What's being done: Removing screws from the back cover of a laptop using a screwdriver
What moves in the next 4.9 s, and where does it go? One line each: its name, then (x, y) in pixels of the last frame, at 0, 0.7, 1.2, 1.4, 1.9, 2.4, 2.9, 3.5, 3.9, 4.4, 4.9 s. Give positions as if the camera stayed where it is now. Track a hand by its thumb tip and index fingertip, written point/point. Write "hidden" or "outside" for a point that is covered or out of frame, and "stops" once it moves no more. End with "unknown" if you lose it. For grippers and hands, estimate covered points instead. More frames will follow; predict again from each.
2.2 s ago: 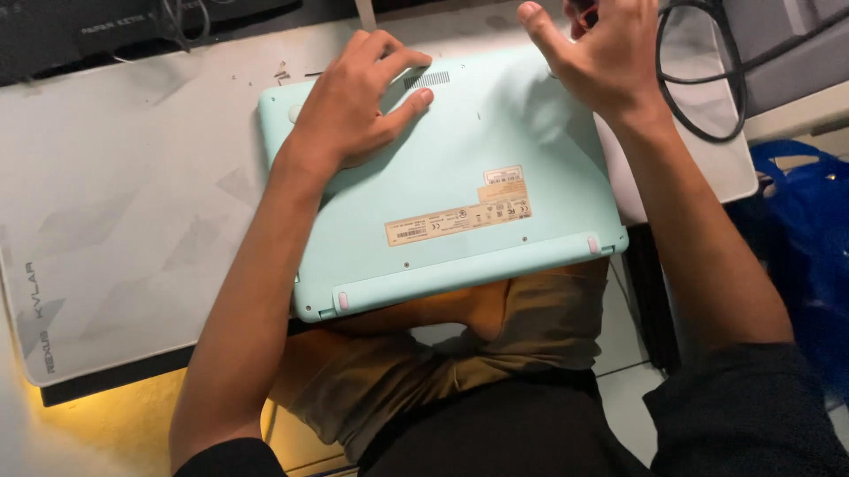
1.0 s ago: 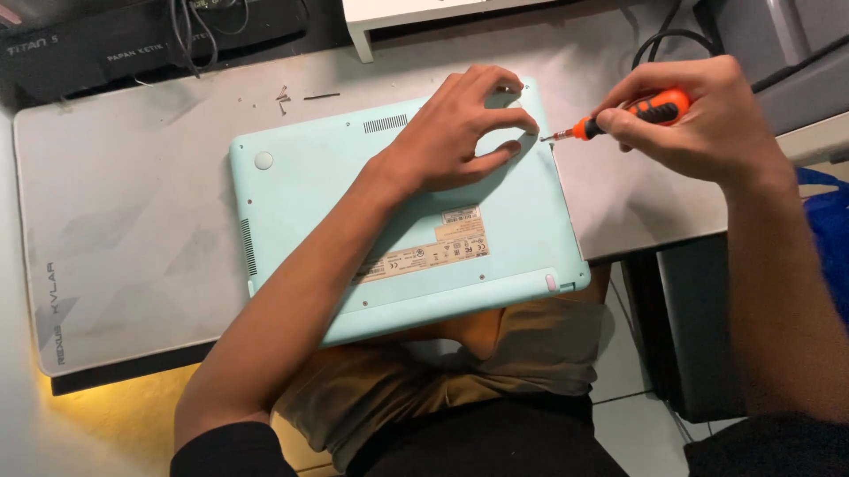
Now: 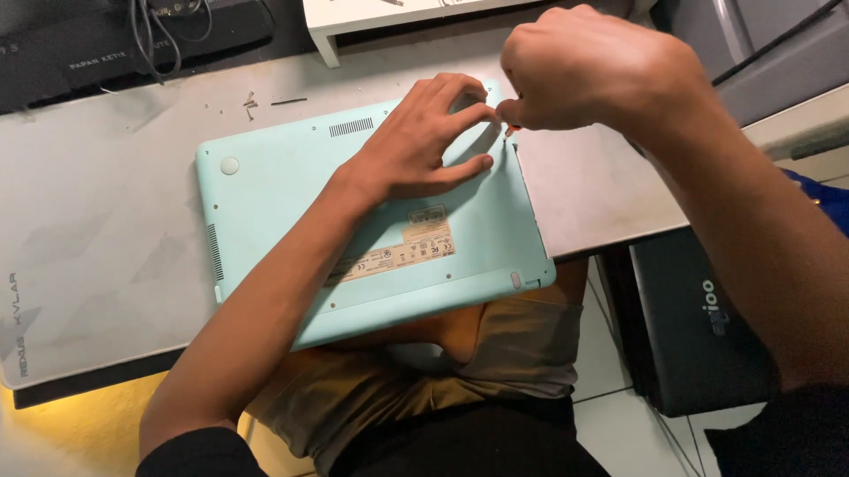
orange and black screwdriver: (513, 126) hidden hidden hidden (516, 105) (510, 132) (508, 105) (518, 107) (522, 98) (508, 105) (522, 103)
left hand: (484, 157)/(489, 121) (503, 157)/(509, 145) (496, 153)/(498, 142) (502, 149)/(498, 141) (493, 161)/(505, 141) (492, 173)/(507, 138) (495, 173)/(502, 142) (496, 170)/(512, 142) (500, 166)/(519, 130) (504, 168)/(507, 140) (499, 167)/(509, 142)
right hand: (508, 116)/(536, 92) (516, 119)/(515, 115) (501, 127)/(505, 123) (502, 120)/(509, 110) (503, 120)/(530, 106) (481, 84)/(533, 91) (501, 100)/(525, 92) (505, 98)/(530, 86) (510, 108)/(527, 87) (490, 119)/(511, 86) (519, 84)/(540, 85)

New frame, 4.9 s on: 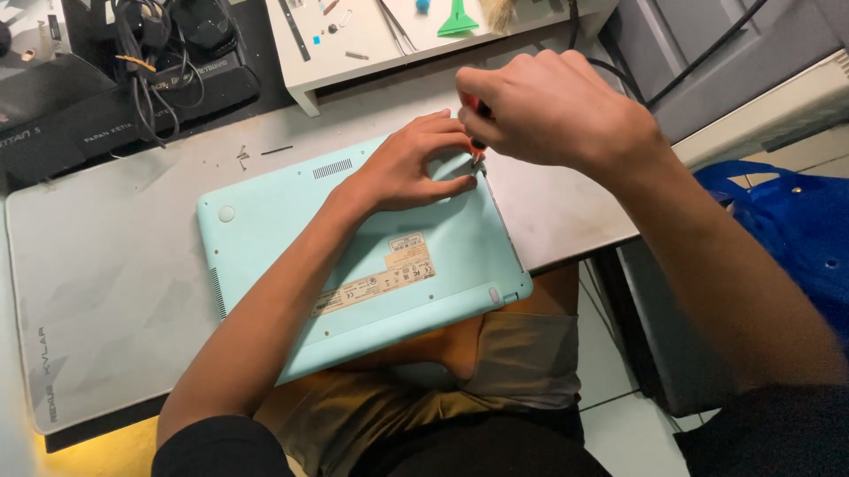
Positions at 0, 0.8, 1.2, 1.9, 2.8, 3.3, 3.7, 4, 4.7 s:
orange and black screwdriver: (478, 122) (479, 126) (480, 124) (475, 126) (484, 128) (488, 125) (512, 109) (545, 95) (381, 139)
small screw: hidden hidden hidden (465, 167) (471, 169) (470, 171) (479, 154) hidden hidden
left hand: (468, 183)/(475, 158) (465, 185)/(474, 158) (467, 183)/(480, 152) (442, 188)/(433, 114) (449, 189)/(439, 114) (451, 189)/(439, 115) (463, 176)/(474, 141) (474, 150)/(470, 148) (262, 151)/(258, 153)
right hand: (471, 105)/(493, 103) (459, 115)/(493, 107) (462, 134)/(476, 104) (454, 112)/(488, 105) (488, 151)/(474, 108) (484, 139)/(481, 103) (504, 113)/(513, 82) (532, 95)/(539, 60) (388, 143)/(373, 121)

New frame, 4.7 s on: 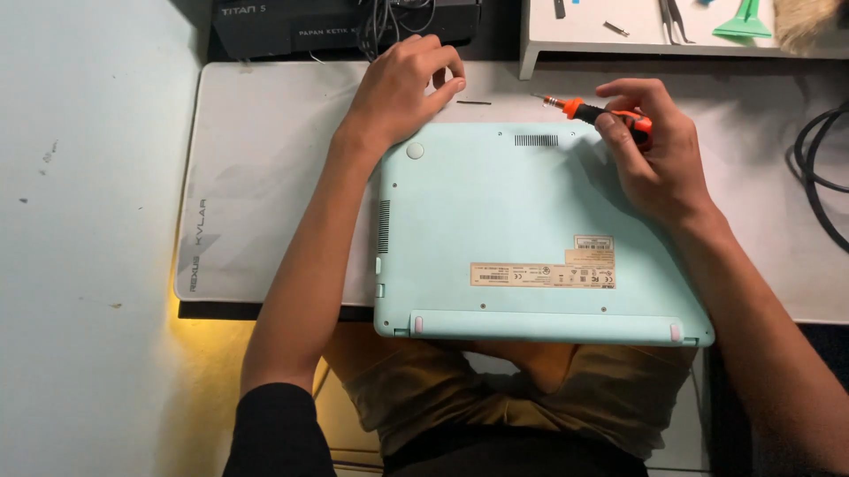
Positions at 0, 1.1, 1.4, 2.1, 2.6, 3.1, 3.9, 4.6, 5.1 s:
mint green laptop: (536, 232) (536, 232) (536, 232) (603, 201) stops
orange and black screwdriver: (600, 117) (595, 113) (595, 108) (607, 103) (512, 119) (470, 121) (448, 115) stops
small screw: (394, 184) (394, 184) (394, 184) (394, 184) (394, 184) (394, 184) (427, 164) (424, 158) (410, 162)
left hand: (456, 80)/(453, 80) (428, 82)/(440, 71) (408, 74)/(416, 74) (436, 151)/(431, 128) (448, 162)/(428, 133) (423, 124)/(427, 126) (443, 126)/(451, 127) (431, 131)/(449, 128) (433, 135)/(441, 131)
right hand: (605, 124)/(604, 93) (609, 121)/(609, 90) (599, 112)/(601, 91) (613, 109)/(632, 71) (515, 107)/(524, 98) (465, 115)/(503, 108) (442, 127)/(458, 122) (439, 113)/(449, 100) (424, 92)/(455, 90)

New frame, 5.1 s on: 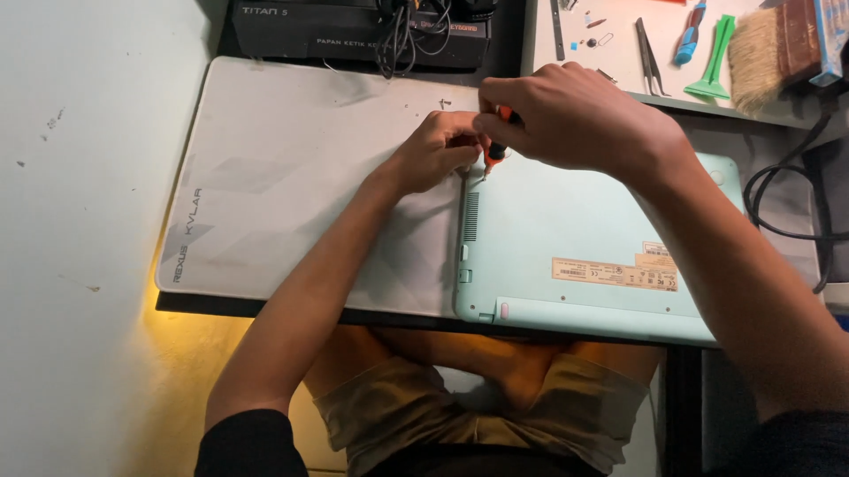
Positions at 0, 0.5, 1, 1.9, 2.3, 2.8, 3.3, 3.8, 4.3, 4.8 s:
left hand: (473, 158)/(481, 156) (487, 166)/(489, 161) (481, 167)/(488, 168) (488, 163)/(489, 164) (474, 150)/(488, 156) (479, 157)/(487, 156) (494, 157)/(491, 156) (475, 159)/(486, 160) stops
right hand: (483, 118)/(507, 121) (483, 138)/(509, 112) (504, 150)/(487, 108) (510, 150)/(493, 112) (486, 114)/(510, 109) (493, 124)/(509, 115) (489, 139)/(495, 107) (494, 136)/(487, 108) (478, 115)/(510, 107) (506, 141)/(512, 116)

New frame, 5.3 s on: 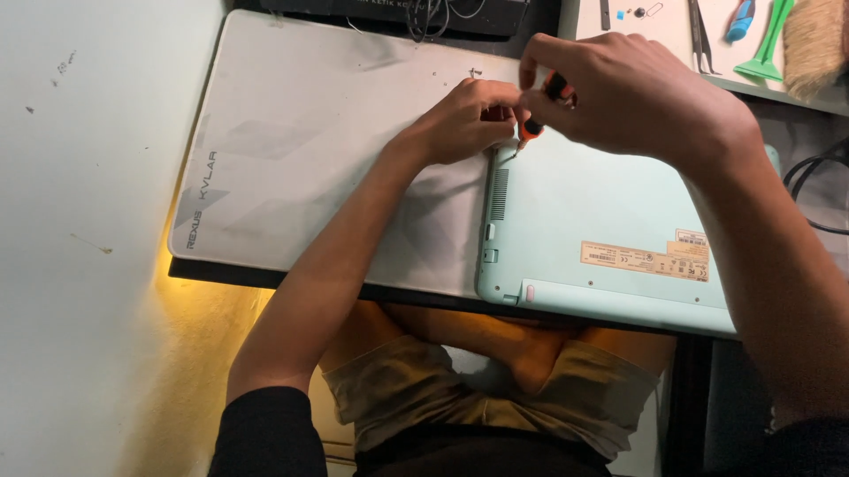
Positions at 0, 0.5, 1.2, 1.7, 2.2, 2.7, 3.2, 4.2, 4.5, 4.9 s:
mint green laptop: (637, 219) (637, 219) (637, 219) (637, 219) (637, 219) (637, 219) (637, 219) (654, 224) (649, 239) (645, 240)
orange and black screwdriver: (544, 106) (539, 106) (539, 103) (544, 101) (538, 100) (540, 103) (597, 68) (598, 111) (583, 139) (694, 105)
small screw: (515, 156) (513, 156) (513, 155) (514, 155) (513, 156) (515, 157) (530, 131) hidden hidden hidden
left hand: (514, 135)/(520, 131) (510, 133)/(516, 135) (508, 132)/(516, 137) (510, 134)/(521, 130) (527, 134)/(515, 132) (515, 142)/(516, 137) (516, 149)/(523, 149) (489, 97)/(495, 71) (489, 80)/(491, 69) (544, 126)/(546, 113)
right hand: (531, 95)/(543, 76) (528, 78)/(555, 66) (543, 117)/(529, 78) (539, 88)/(545, 54) (517, 105)/(536, 61) (549, 116)/(531, 75) (585, 67)/(605, 37) (603, 92)/(611, 88) (589, 123)/(591, 117) (691, 76)/(699, 65)

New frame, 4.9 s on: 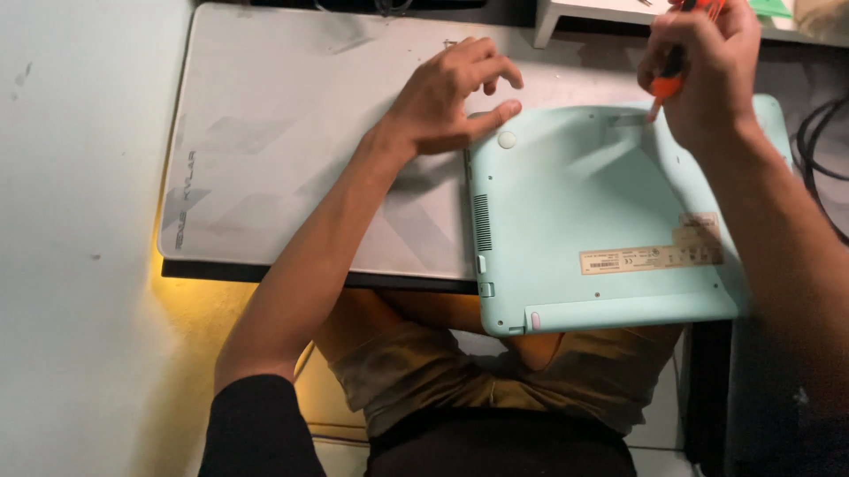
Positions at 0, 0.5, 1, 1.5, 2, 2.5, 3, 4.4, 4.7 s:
mint green laptop: (631, 215) (640, 226) (590, 277) (612, 293) (586, 270) (515, 221) (507, 220) stops
orange and black screwdriver: (674, 61) (824, 255) (671, 378) (739, 331) (641, 309) (588, 205) (811, 47) (721, 55) (721, 53)
left hand: (511, 105)/(512, 91) (566, 204)/(592, 131) (540, 313)/(521, 242) (595, 266)/(609, 185) (559, 269)/(513, 186) (517, 286)/(447, 249) (538, 182)/(530, 87) (587, 139)/(588, 101) (627, 110)/(635, 105)
right hand: (667, 29)/(676, 15) (787, 249)/(829, 259) (633, 367)/(630, 333) (696, 323)/(706, 278) (598, 313)/(629, 240) (562, 220)/(550, 162) (809, 54)/(802, 29) (708, 43)/(735, 14) (699, 46)/(735, 18)

